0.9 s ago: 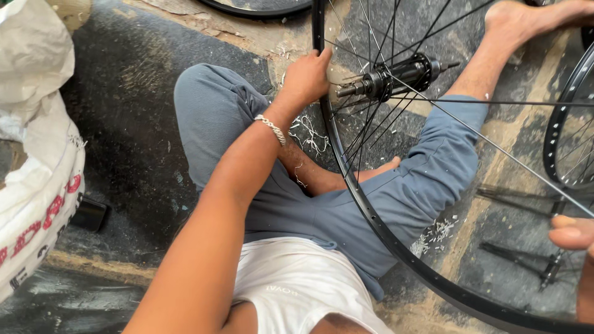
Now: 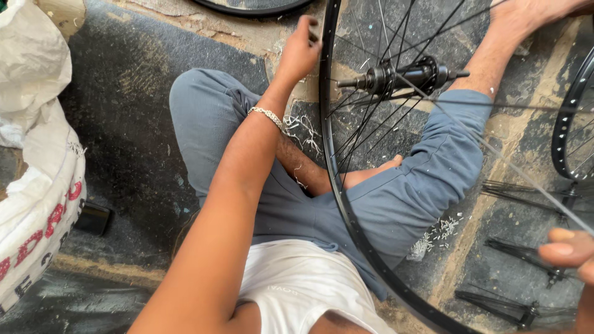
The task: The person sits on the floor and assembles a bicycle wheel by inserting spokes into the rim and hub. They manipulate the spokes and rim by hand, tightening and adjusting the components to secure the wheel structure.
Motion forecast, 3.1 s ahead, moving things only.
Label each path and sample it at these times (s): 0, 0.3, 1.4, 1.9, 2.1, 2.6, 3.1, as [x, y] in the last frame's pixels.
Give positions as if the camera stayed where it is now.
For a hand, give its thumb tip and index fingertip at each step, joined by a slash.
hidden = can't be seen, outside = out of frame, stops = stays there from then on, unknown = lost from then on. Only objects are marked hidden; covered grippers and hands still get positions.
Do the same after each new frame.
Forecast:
black spoked bicycle wheel: [408, 79] [409, 87] [407, 91] [406, 99] [396, 100] [397, 103] [406, 106]
left hand: [315, 43]/[315, 31] [326, 30]/[327, 46] [327, 44]/[328, 38] [325, 34]/[326, 23] outside outside outside
right hand: [569, 280]/[556, 267] [573, 278]/[558, 266] [579, 282]/[564, 273] [581, 283]/[566, 276] [585, 288]/[570, 280] [581, 287]/[566, 281] [581, 296]/[567, 292]

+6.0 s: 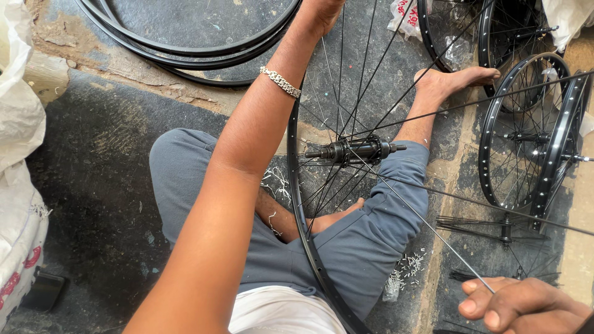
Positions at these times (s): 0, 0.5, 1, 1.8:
black spoked bicycle wheel: [362, 150] [364, 153] [372, 159] [390, 154]
right hand: [506, 332]/[507, 329] [511, 328]/outside outside/[491, 327] [504, 292]/[539, 297]

